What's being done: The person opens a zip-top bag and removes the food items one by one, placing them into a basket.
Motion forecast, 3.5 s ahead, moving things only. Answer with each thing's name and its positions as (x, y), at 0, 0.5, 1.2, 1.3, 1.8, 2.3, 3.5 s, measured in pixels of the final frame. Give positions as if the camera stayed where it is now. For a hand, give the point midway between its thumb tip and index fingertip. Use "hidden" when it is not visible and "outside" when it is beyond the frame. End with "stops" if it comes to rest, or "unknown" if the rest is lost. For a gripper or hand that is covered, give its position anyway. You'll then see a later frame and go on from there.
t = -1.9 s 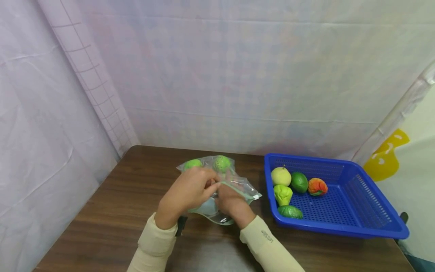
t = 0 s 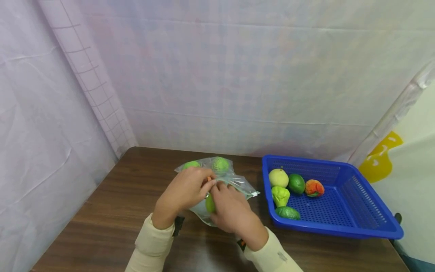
green apple: (215, 203) (216, 208) (219, 212) (221, 213) (225, 207) (232, 196) hidden
right hand: (209, 199) (210, 205) (215, 213) (215, 214) (220, 207) (228, 196) unknown

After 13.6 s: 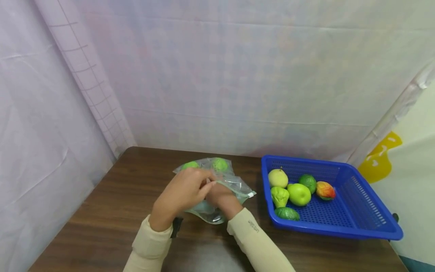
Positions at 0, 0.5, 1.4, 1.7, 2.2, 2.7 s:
orange: hidden hidden (213, 198) (214, 202) (219, 207) (235, 203)

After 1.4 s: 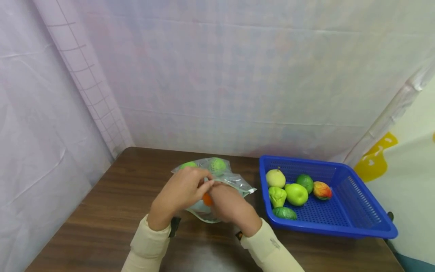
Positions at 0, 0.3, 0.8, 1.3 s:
orange: (211, 199) (212, 203) (217, 207) (233, 204)
right hand: (208, 196) (206, 198) (210, 208) (226, 208)

